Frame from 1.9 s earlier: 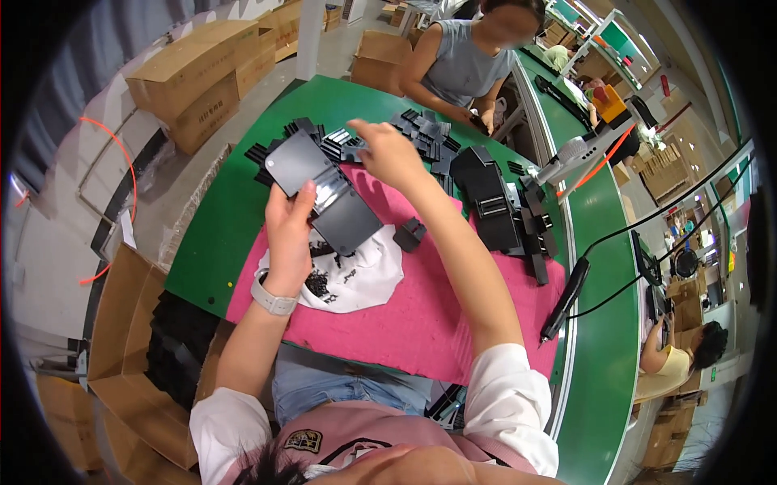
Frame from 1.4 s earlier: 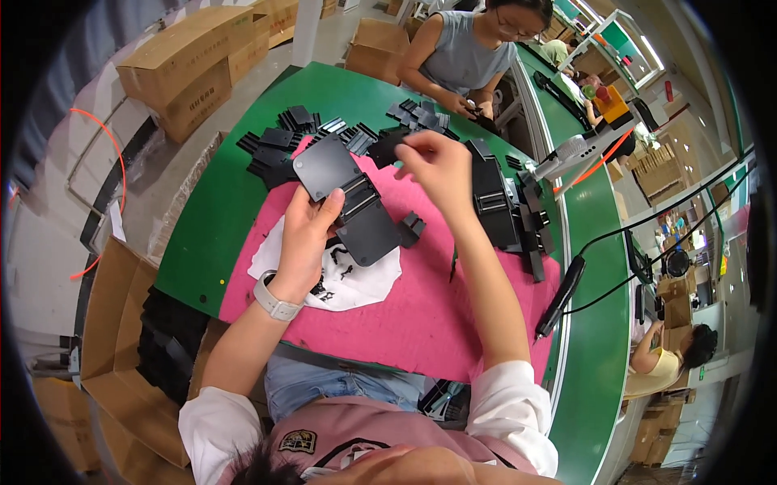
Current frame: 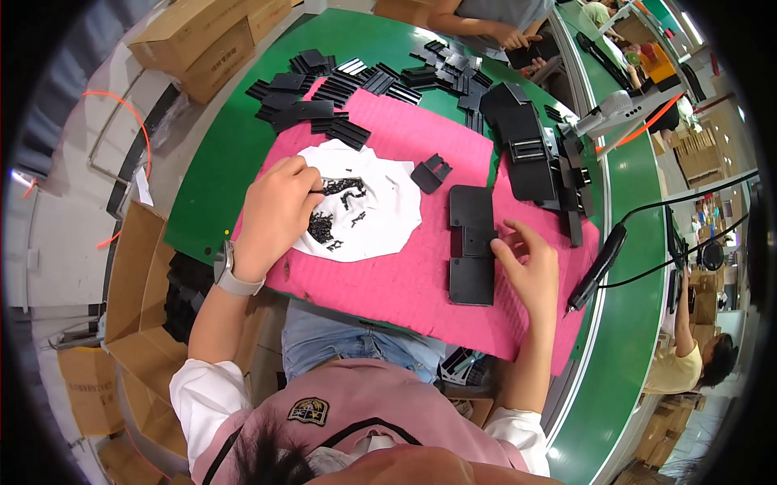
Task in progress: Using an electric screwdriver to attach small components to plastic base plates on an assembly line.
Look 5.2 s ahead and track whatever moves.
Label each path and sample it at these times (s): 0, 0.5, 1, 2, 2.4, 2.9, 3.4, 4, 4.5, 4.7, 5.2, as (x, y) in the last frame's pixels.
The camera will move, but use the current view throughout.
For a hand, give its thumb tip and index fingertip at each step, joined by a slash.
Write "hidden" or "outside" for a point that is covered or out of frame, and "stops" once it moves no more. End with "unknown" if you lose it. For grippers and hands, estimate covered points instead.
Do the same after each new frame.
black electric screwdriver: (597, 267) (598, 263) (613, 279) (655, 239) (638, 234) (639, 231) (630, 221) (625, 229) (631, 267) (627, 256) (626, 256)
black plastic base plate: (471, 245) (474, 247) (474, 247) (474, 247) (474, 247) (466, 243) (466, 245) (476, 247) (497, 254) stops
left hand: (317, 197)/(316, 185) (316, 174)/(310, 171) (308, 154)/(304, 154) (480, 218)/(487, 216) (478, 223)/(483, 217) (464, 220)/(446, 202) (462, 233)/(452, 208) (463, 235)/(451, 223) (458, 185)/(492, 214) (475, 207)/(497, 232) (446, 191)/(463, 204)
right hand: (496, 245)/(506, 226) (580, 264)/(605, 270) (603, 272)/(612, 253) (675, 252)/(661, 194) (660, 235)/(650, 185) (595, 219)/(585, 179) (564, 209)/(562, 186) (547, 223)/(551, 201) (641, 290)/(623, 230) (630, 277)/(608, 218) (649, 264)/(634, 218)

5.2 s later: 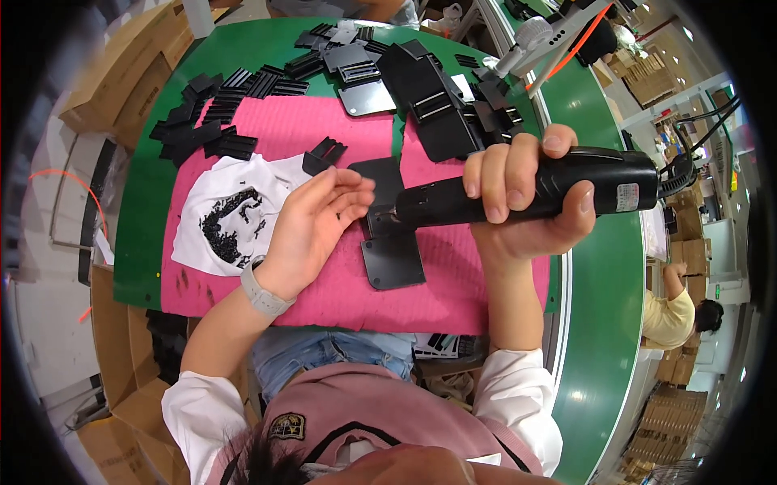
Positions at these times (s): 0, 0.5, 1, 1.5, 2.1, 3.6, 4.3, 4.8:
black electric screwdriver: (534, 189) (509, 188) (536, 188) (516, 180) (507, 170) (484, 145) (551, 209) (550, 221)
black plastic base plate: (386, 227) (386, 227) (386, 227) (386, 227) (387, 224) hidden (395, 231) (430, 284)
small black slotted plastic component: (386, 222) (386, 222) (386, 222) (386, 222) (386, 220) hidden (402, 227) (376, 235)
left hand: (335, 174)/(360, 182) (363, 193)/(385, 200) (379, 226)/(384, 219) (383, 241)/(378, 236) (374, 211)/(351, 189) unknown
right hand: (594, 193)/(555, 138) (573, 194)/(522, 139) (601, 193)/(561, 137) (567, 181)/(512, 132) (472, 182)/(459, 136) (407, 190)/(405, 149) (537, 202)/(549, 174) (439, 283)/(431, 227)

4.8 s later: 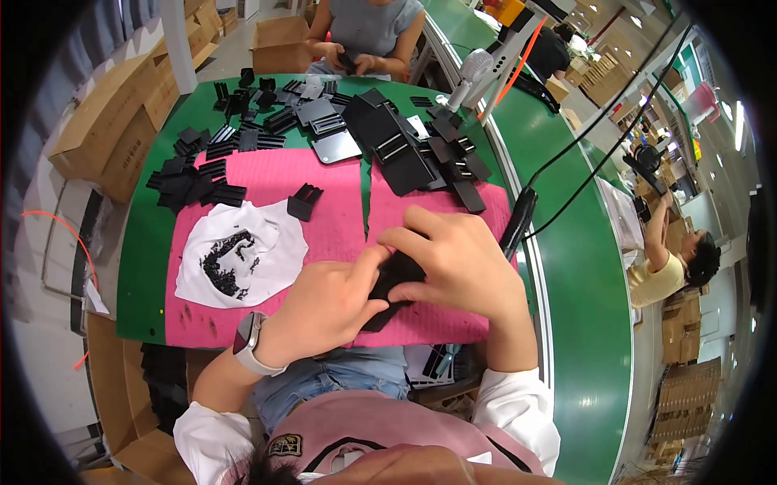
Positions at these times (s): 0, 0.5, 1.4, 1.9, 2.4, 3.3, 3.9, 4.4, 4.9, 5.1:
black plastic base plate: (393, 285) (309, 262) (143, 396) hidden hidden hidden hidden hidden hidden hidden
small black slotted plastic component: (352, 260) (322, 269) hidden hidden hidden hidden hidden hidden hidden hidden
black plastic base plate: (328, 129) (328, 129) (328, 129) (325, 125) (216, 187) (240, 218) (250, 227) (254, 228) (364, 245) (371, 247)
small black slotted plastic component: hidden hidden hidden hidden hidden (243, 206) (252, 221) (257, 221) (365, 240) (373, 240)
left hand: (377, 304)/(381, 253) (301, 263)/(307, 237) (123, 398)/(126, 395) (119, 377)/(120, 374) (189, 174)/(194, 161) (216, 189)/(231, 175) (231, 199)/(248, 187) (243, 202)/(253, 188) (182, 247)/(177, 240) (177, 270)/(175, 253)
right hand: (409, 294)/(393, 247) (355, 290)/(369, 243) (289, 271)/(284, 264) (317, 143)/(337, 111) (231, 206)/(241, 144) (263, 215)/(263, 202) (278, 229)/(275, 215) (280, 238)/(265, 221) (383, 254)/(379, 238) (392, 250)/(386, 234)

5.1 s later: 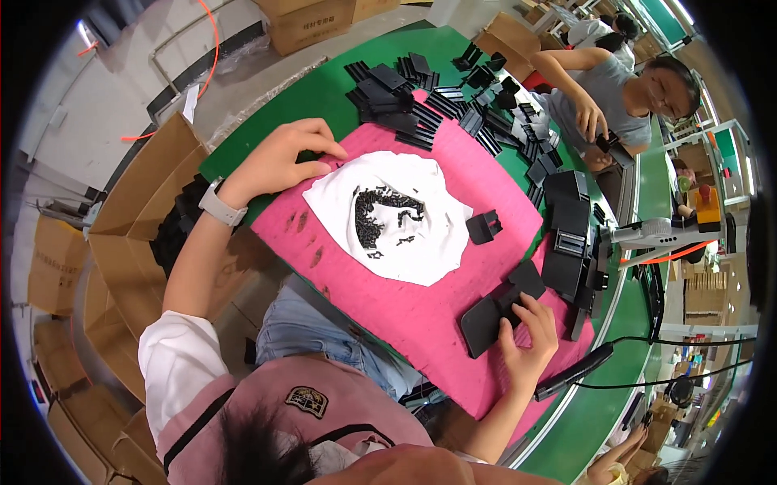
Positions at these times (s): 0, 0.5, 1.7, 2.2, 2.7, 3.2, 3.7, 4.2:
black electric screwdriver: (575, 370) (575, 370) (605, 364) (599, 386) (593, 388) (607, 362) (611, 339) (604, 354)
black plastic base plate: (501, 308) (488, 305) (493, 301) (493, 301) (493, 301) (480, 298) stops
small black slotted plastic component: (507, 304) (494, 301) stops
left hand: (328, 169)/(340, 153) (341, 155)/(333, 151) (511, 277)/(504, 283) (498, 294)/(496, 305) (488, 316)/(481, 323) (489, 288)/(479, 266) (490, 286)/(484, 271) (487, 290)/(477, 269)
right hand: (509, 322)/(519, 308) (497, 321)/(506, 306) (602, 375)/(617, 332) (620, 428)/(635, 373) (610, 430)/(624, 379) (609, 370)/(612, 325) (588, 326)/(590, 309) (586, 348)/(595, 322)

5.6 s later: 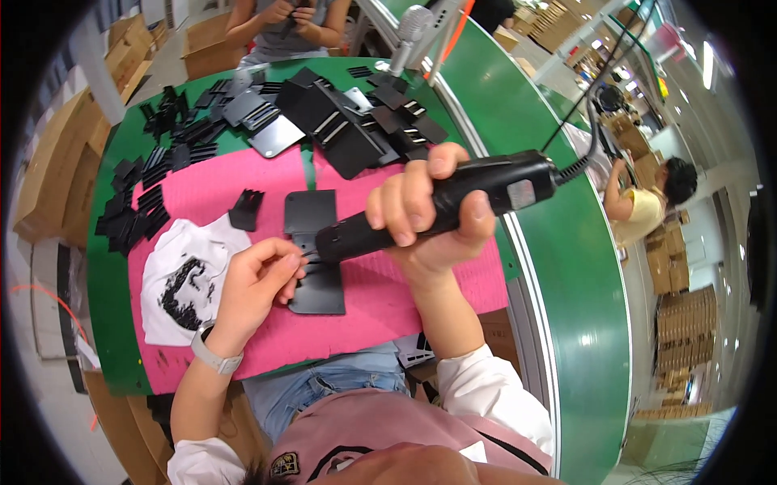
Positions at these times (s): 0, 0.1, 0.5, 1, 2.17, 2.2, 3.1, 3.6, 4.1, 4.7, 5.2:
black electric screwdriver: (439, 204) (445, 207) (429, 204) (373, 180) (332, 164) (334, 164) (463, 209) stops
black plastic base plate: (313, 251) (313, 251) (313, 251) (313, 256) (317, 268) (318, 268) (299, 265) (230, 308) (106, 428) hidden hidden
small black slotted plastic component: (310, 245) (310, 245) (310, 245) (313, 251) (320, 258) (320, 258) (303, 257) hidden hidden hidden hidden
black plastic base plate: hidden hidden hidden hidden hidden hidden hidden (224, 124) (224, 124) (131, 246) (123, 256)
left hand: (295, 257)/(301, 262) (295, 263)/(298, 263) (302, 271)/(303, 264) (292, 244)/(285, 235) (298, 252)/(291, 239) (298, 252)/(291, 239) (282, 290)/(271, 258) (211, 310)/(220, 292) (97, 435)/(100, 422) (105, 340)/(114, 295) (114, 255)/(117, 230)
right hand: (501, 204)/(446, 166) (493, 207)/(436, 170) (494, 195)/(430, 165) (389, 170)/(347, 142) (276, 229)/(286, 195) (276, 231)/(286, 197) (372, 263)/(350, 201) (269, 330)/(282, 309) (278, 155)/(269, 114) (204, 266)/(176, 250) (189, 149)/(166, 147)

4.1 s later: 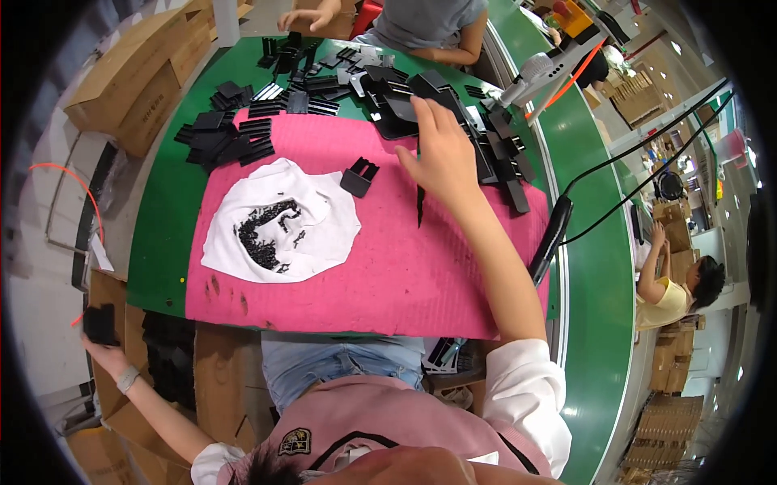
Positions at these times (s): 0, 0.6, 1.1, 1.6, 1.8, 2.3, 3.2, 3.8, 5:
black electric screwdriver: (551, 239) (551, 239) (551, 239) (551, 239) (551, 239) (551, 239) (551, 239) (551, 239) (556, 210)
black plastic base plate: (395, 97) (275, 154) (233, 163) (242, 172) (250, 173) (273, 190) (308, 204) (414, 237) (423, 239)
small black slotted plastic component: hidden hidden hidden (300, 97) (306, 87) (272, 188) (299, 194) (419, 231) (430, 235)
left hand: (88, 326)/(96, 316) (176, 234)/(202, 197) (219, 160)/(231, 138) (229, 153)/(247, 143) (238, 157)/(256, 149) (266, 173)/(279, 164) (271, 179)/(275, 170) (287, 213)/(288, 202) (349, 208)/(352, 215)
right hand: (410, 140)/(419, 102) (328, 205)/(313, 179) (320, 99)/(298, 87) (314, 109)/(310, 93) (325, 105)/(334, 91) (312, 209)/(311, 191) (346, 218)/(345, 191) (436, 254)/(434, 236) (562, 201)/(544, 175)

